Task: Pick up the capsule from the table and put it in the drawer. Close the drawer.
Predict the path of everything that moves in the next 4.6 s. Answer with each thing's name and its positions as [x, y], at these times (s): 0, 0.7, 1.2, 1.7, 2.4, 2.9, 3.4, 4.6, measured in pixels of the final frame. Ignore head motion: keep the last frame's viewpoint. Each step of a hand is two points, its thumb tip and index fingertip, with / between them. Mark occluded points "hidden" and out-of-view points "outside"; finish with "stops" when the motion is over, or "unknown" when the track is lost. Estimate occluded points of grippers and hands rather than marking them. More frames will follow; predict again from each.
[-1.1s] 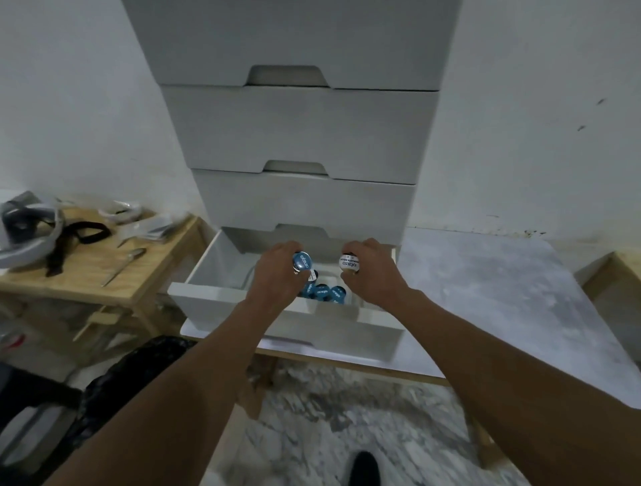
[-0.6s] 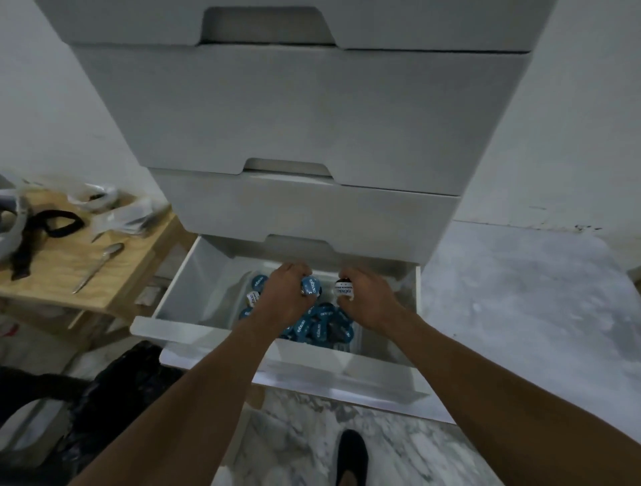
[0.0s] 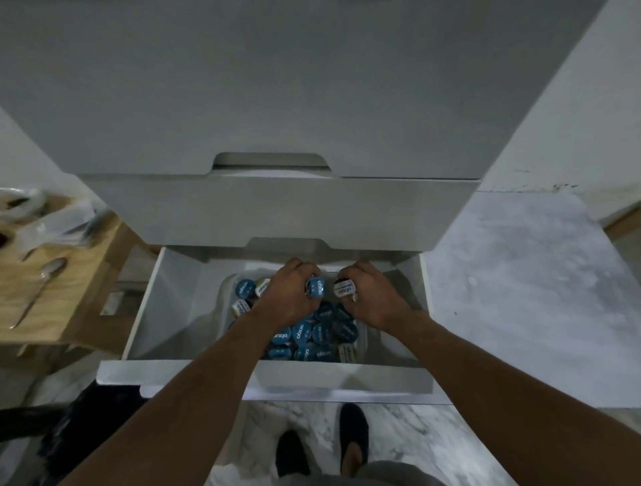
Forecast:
white plastic drawer: [280, 346] [280, 346] [280, 346] [280, 346] [280, 346] [280, 346] [280, 346] [285, 303]
left hand: [317, 299]/[318, 274] [323, 292]/[324, 267] [329, 294]/[330, 267] [322, 297]/[325, 270] [317, 290]/[319, 279] [304, 295]/[309, 283] [242, 353]/[247, 334] [211, 322]/[211, 306]
right hand: [342, 301]/[338, 279] [345, 297]/[341, 277] [349, 297]/[347, 279] [344, 297]/[341, 274] [343, 293]/[340, 282] [347, 290]/[344, 276] [305, 360]/[305, 349] [325, 319]/[331, 310]

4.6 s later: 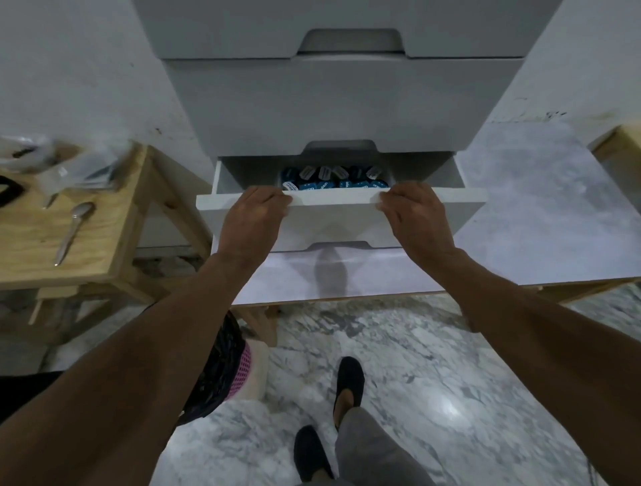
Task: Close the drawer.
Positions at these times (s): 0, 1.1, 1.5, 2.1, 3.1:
white plastic drawer: [339, 205] [335, 178] [334, 177] [332, 176] [332, 172]
left hand: [282, 216]/[281, 202] [280, 166]/[282, 161] [295, 179]/[264, 116] [292, 169]/[257, 113] [290, 166]/[259, 115]
right hand: [384, 206]/[388, 199] [378, 163]/[378, 164] [367, 174]/[387, 122] [359, 158]/[398, 115] [366, 155]/[398, 114]

